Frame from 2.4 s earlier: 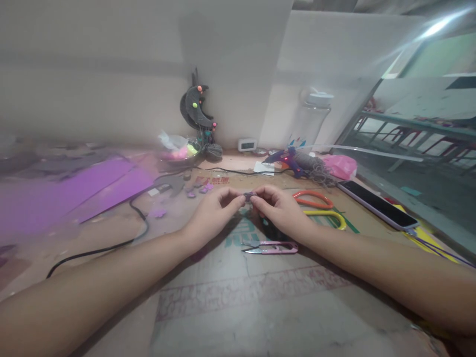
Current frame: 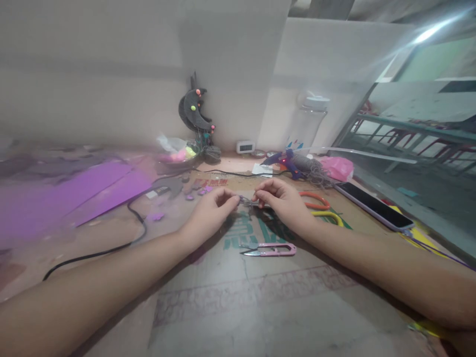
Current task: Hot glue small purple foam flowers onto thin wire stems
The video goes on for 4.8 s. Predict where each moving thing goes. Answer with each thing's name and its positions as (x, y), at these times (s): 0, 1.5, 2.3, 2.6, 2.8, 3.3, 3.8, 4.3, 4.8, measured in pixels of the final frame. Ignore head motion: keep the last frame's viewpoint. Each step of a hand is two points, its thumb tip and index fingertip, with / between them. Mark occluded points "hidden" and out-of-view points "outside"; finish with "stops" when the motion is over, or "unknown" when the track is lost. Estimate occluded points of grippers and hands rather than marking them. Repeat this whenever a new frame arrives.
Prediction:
left hand: (240, 197)/(236, 204) (242, 201)/(243, 203) (242, 201)/(242, 205) (243, 203)/(243, 205) (244, 204)/(244, 205) (243, 203)/(243, 204) (243, 203)/(243, 204) (247, 205)/(248, 206) (244, 201)/(242, 205)
right hand: (254, 192)/(258, 193) (257, 196)/(250, 189) (257, 196)/(253, 189) (258, 197)/(253, 191) (260, 198)/(254, 193) (255, 193)/(253, 206) (256, 196)/(250, 194) (249, 203)/(247, 207) (251, 199)/(253, 210)

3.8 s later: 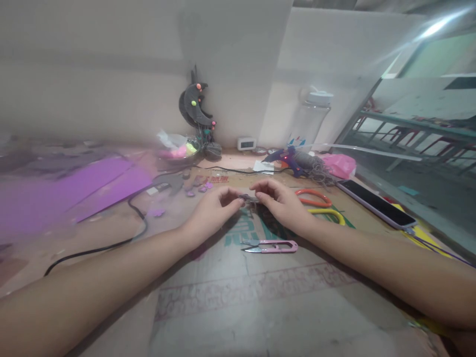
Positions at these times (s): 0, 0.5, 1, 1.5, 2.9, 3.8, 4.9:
blue hot glue gun: (285, 158) (285, 158) (285, 158) (285, 158) (294, 150) (289, 203) (285, 205)
right hand: (257, 193)/(252, 191) (250, 200)/(248, 204) (253, 196)/(255, 206) (248, 208)/(249, 216) (294, 162)/(294, 155) (275, 211)/(278, 209) (273, 213)/(282, 213)

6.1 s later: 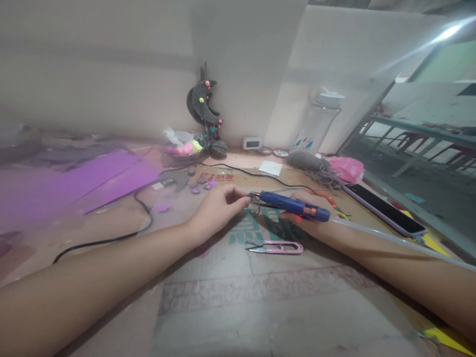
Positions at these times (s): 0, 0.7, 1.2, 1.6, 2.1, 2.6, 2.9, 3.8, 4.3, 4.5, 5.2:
blue hot glue gun: (292, 206) (292, 204) (292, 205) (292, 205) (292, 205) (292, 204) (296, 199) (288, 157) stops
right hand: (280, 210)/(289, 214) (281, 209)/(288, 212) (280, 210)/(289, 212) (280, 210)/(287, 212) (281, 210)/(290, 213) (281, 210)/(287, 212) (284, 205)/(290, 208) (284, 164)/(288, 166) (288, 183)/(292, 167) (264, 194)/(262, 183) (262, 198)/(260, 195)

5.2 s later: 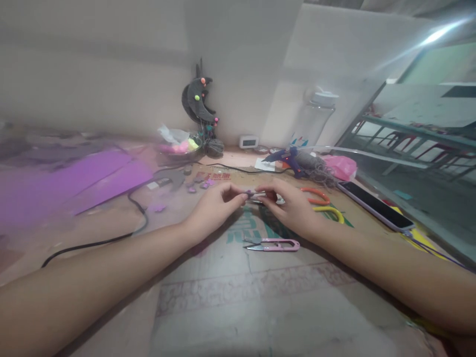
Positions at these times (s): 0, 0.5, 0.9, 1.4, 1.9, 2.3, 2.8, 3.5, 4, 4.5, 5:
left hand: (250, 195)/(245, 200) (250, 196)/(246, 200) (251, 195)/(246, 200) (251, 199)/(248, 204) (252, 200)/(251, 205) (253, 199)/(259, 203) (254, 201)/(255, 201) (252, 197)/(253, 201) (253, 198)/(252, 204) (254, 199)/(253, 199) (251, 198)/(249, 203)
right hand: (259, 197)/(257, 193) (259, 197)/(258, 203) (259, 196)/(258, 196) (258, 203)/(255, 205) (259, 191)/(261, 197) (257, 193)/(258, 198) (253, 196)/(256, 202) (254, 195)/(251, 193) (252, 197)/(255, 197) stops

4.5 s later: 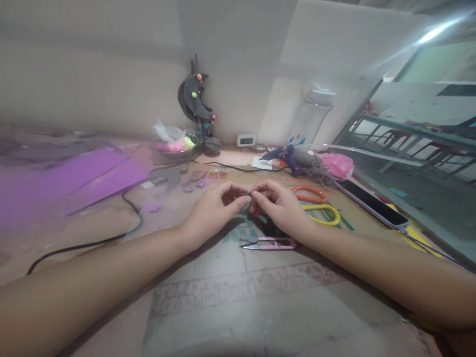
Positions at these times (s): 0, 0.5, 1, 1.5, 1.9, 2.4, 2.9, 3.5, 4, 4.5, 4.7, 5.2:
left hand: (250, 198)/(249, 197) (247, 196)/(246, 202) (243, 192)/(240, 196) (241, 190)/(238, 194) (241, 191)/(238, 194) (242, 192)/(239, 196) (243, 193)/(240, 197) (245, 195)/(241, 197) (245, 195)/(242, 197) (246, 196)/(241, 199) stops
right hand: (250, 194)/(252, 196) (251, 192)/(251, 199) (272, 170)/(265, 170) (267, 182)/(264, 173) (268, 181)/(266, 180) (263, 188)/(260, 182) (264, 187)/(259, 184) (259, 191)/(255, 186) (260, 192)/(255, 187) (253, 193)/(251, 195) (249, 201)/(247, 200) (249, 200)/(250, 205)

